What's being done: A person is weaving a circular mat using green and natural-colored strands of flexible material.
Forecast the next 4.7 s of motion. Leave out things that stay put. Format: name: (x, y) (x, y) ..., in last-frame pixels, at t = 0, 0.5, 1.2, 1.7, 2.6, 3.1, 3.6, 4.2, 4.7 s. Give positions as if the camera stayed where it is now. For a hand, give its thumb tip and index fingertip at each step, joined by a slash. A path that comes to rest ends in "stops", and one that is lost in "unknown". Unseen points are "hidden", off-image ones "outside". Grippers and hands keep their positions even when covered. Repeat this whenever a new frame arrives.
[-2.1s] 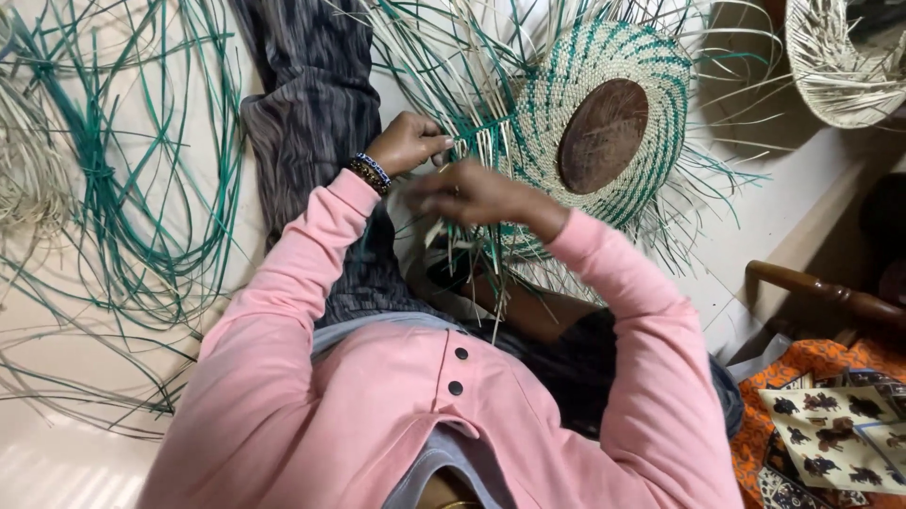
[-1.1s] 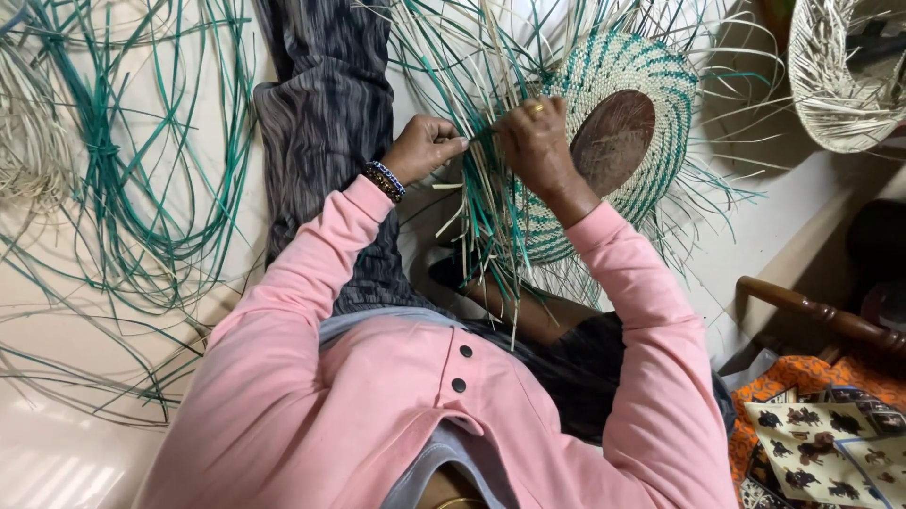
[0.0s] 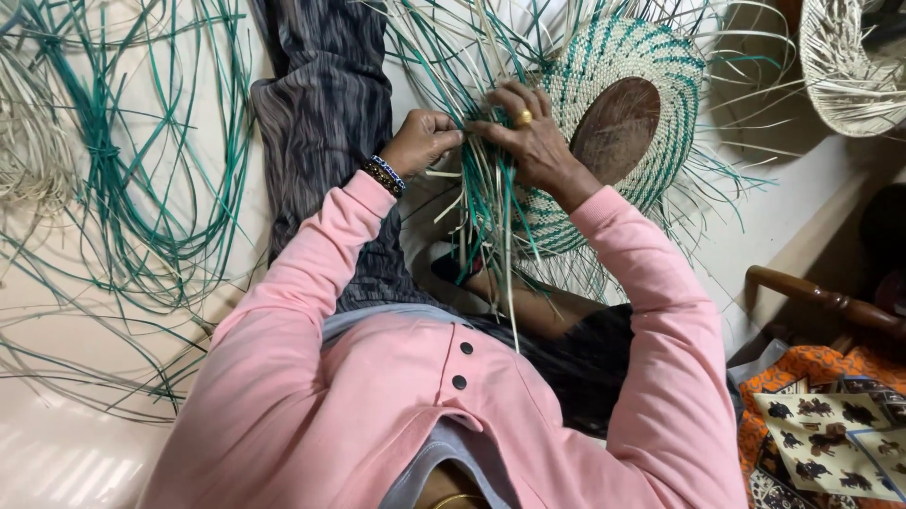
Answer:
left hand: (457, 137)/(455, 147) (452, 142)/(440, 145) (469, 149)/(467, 135) (470, 152)/(471, 134) (470, 128)/(457, 142) (470, 132)/(466, 134) (475, 136)/(483, 127) (475, 127)/(471, 131) (469, 126)/(463, 114)
right hand: (488, 139)/(472, 126) (472, 115)/(465, 117) (468, 115)/(468, 117) (472, 113)/(462, 124) (477, 120)/(478, 118) (478, 111)/(482, 109) (473, 116)/(468, 100) (485, 116)/(489, 112) (487, 108)/(486, 109)

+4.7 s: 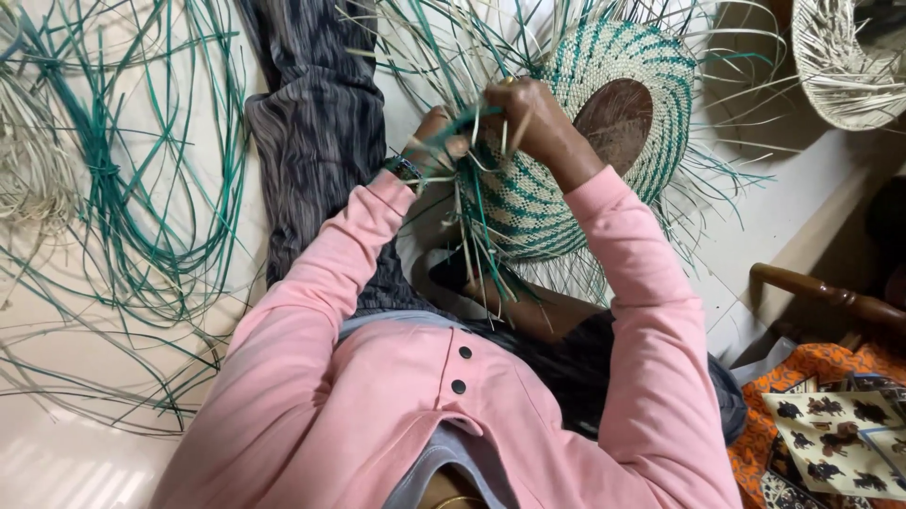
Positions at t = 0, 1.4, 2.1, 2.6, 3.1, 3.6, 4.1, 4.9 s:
left hand: (466, 129)/(459, 117) (484, 124)/(484, 120) (488, 120)/(487, 116) (483, 121)/(466, 105) (490, 117)/(495, 115) (492, 127)/(493, 125) (485, 122)/(481, 114) (483, 115)/(485, 108)
right hand: (482, 112)/(481, 112) (484, 125)/(498, 130) (500, 128)/(506, 130) (505, 125)/(510, 129) (504, 116)/(508, 115) (510, 93)/(510, 98) (509, 95)/(511, 101) (528, 142)/(516, 146)

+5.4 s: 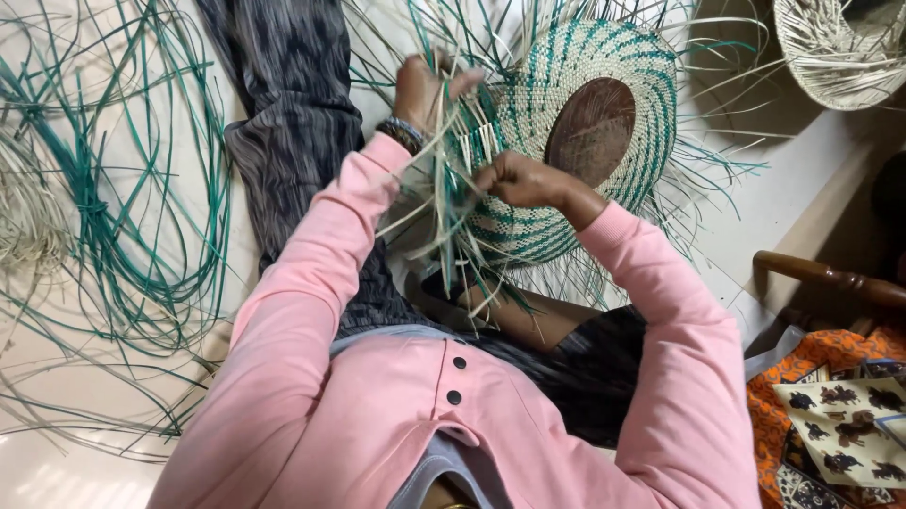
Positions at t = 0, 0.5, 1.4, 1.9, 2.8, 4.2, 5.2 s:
left hand: (482, 76)/(454, 88) (454, 131)/(462, 142) (478, 131)/(454, 138) (469, 137)/(460, 143) (426, 147)/(420, 169) (440, 154)/(441, 150) (437, 143)/(443, 142)
right hand: (493, 191)/(470, 209) (488, 169)/(482, 176) (530, 90)/(531, 86) (450, 144)/(443, 151) (389, 217)/(370, 209) (438, 135)/(448, 134) (450, 153)/(445, 154)

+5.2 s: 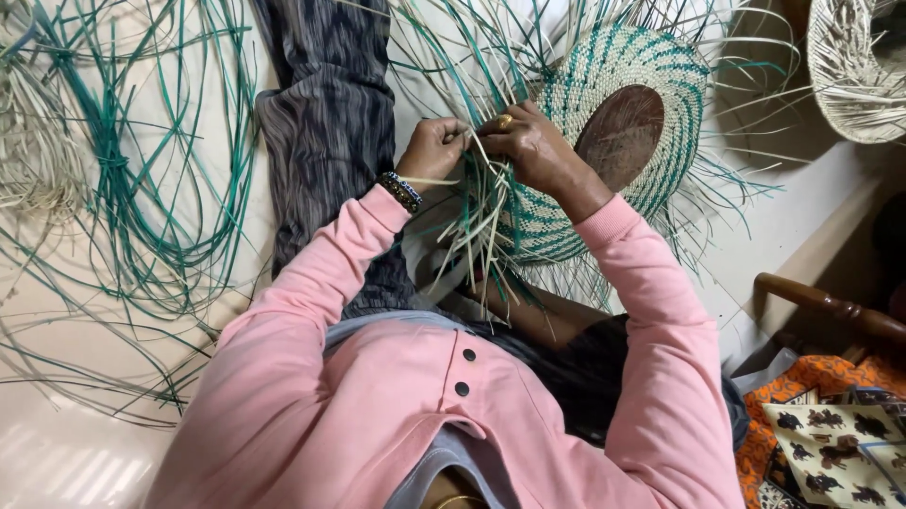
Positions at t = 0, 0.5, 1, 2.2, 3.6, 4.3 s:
left hand: (468, 138)/(475, 138) (467, 134)/(475, 138) (470, 140)/(475, 134) (482, 131)/(462, 154) (486, 121)/(454, 119) (477, 120)/(466, 132)
right hand: (482, 150)/(478, 150) (475, 136)/(481, 132) (473, 113)/(473, 113) (490, 155)/(490, 147) (514, 108)/(502, 112) (501, 104)/(498, 111)

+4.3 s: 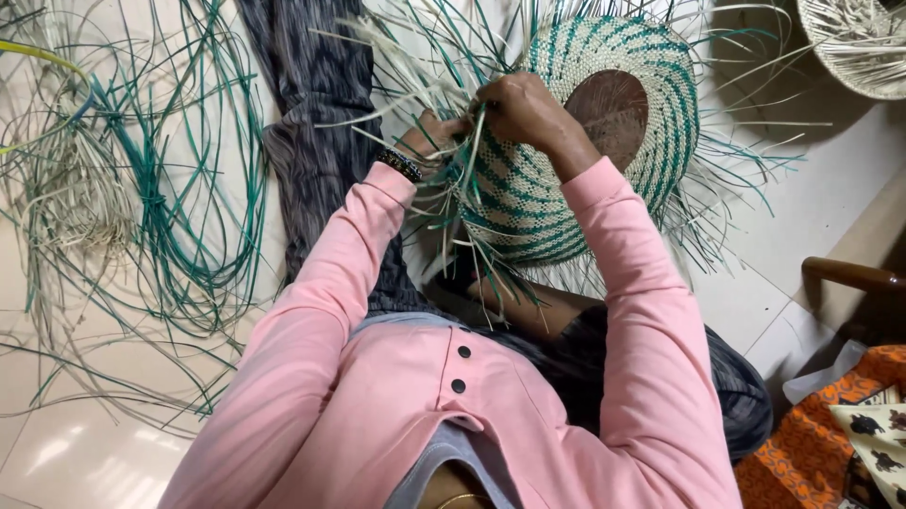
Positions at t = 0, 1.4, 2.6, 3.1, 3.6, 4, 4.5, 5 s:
left hand: (464, 127)/(457, 141) (477, 122)/(484, 119) (483, 122)/(475, 125) (476, 111)/(468, 112) (474, 118)/(475, 112) (472, 116)/(461, 111) (472, 87)/(465, 93) (474, 88)/(448, 84)
right hand: (479, 108)/(476, 115) (477, 100)/(474, 101) (476, 86)/(474, 91) (496, 117)/(490, 114) (502, 82)/(502, 96) (507, 126)/(501, 131) (470, 132)/(452, 141) (472, 204)/(458, 210)

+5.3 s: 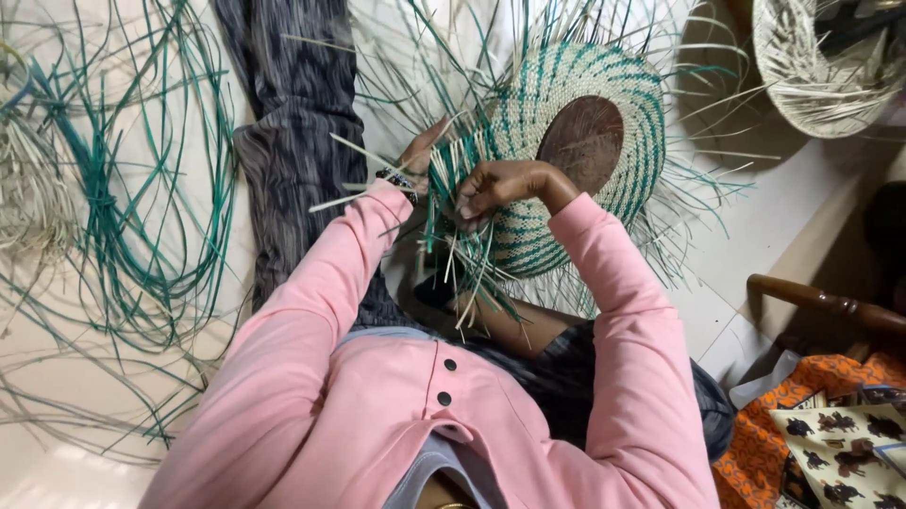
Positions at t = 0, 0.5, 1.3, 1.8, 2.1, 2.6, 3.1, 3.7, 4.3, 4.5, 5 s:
left hand: (444, 126)/(453, 155) (459, 143)/(470, 146) (482, 131)/(438, 136) (456, 115)/(441, 130) (431, 151)/(423, 160) (430, 153)/(416, 163) (422, 147)/(415, 156) (432, 148)/(428, 156) (431, 145)/(427, 154) (440, 147)/(433, 149) (434, 148)/(427, 154)
right hand: (464, 215)/(459, 219) (510, 71)/(539, 25) (537, 63)/(536, 64) (410, 174)/(413, 183) (392, 197)/(389, 200) (505, 158)/(469, 102) (431, 143)/(431, 137) (439, 159)/(435, 152) (433, 148)/(435, 154) (433, 128)/(437, 135) (444, 144)/(439, 146)

